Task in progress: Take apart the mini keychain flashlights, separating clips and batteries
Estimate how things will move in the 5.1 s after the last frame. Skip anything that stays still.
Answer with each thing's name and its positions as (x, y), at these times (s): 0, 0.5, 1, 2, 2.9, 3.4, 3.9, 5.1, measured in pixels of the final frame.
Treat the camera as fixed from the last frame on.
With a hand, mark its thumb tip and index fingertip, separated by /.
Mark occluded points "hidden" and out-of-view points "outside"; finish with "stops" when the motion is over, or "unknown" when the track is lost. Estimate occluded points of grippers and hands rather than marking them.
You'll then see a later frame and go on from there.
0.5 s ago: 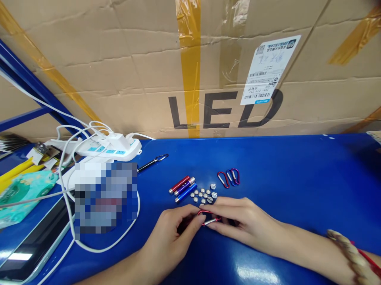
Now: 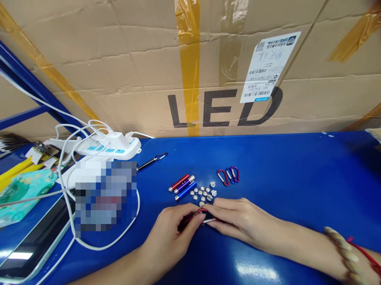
red carabiner clip: (207, 216) (206, 216) (207, 216) (208, 200) (215, 174) (217, 186) (218, 204) hidden
red mini flashlight body: (186, 222) (185, 220) (188, 221) (194, 221) hidden hidden (198, 234) (202, 202)
silver flashlight end cap: hidden hidden hidden (205, 209) hidden hidden (214, 226) (210, 202)
left hand: (204, 213)/(207, 226) (203, 211)/(203, 227) (203, 214)/(206, 226) (206, 223)/(208, 228) unknown
right hand: (211, 223)/(198, 214) (211, 224)/(199, 216) (210, 221)/(211, 226) (214, 206)/(207, 206) (225, 176)/(215, 171) unknown

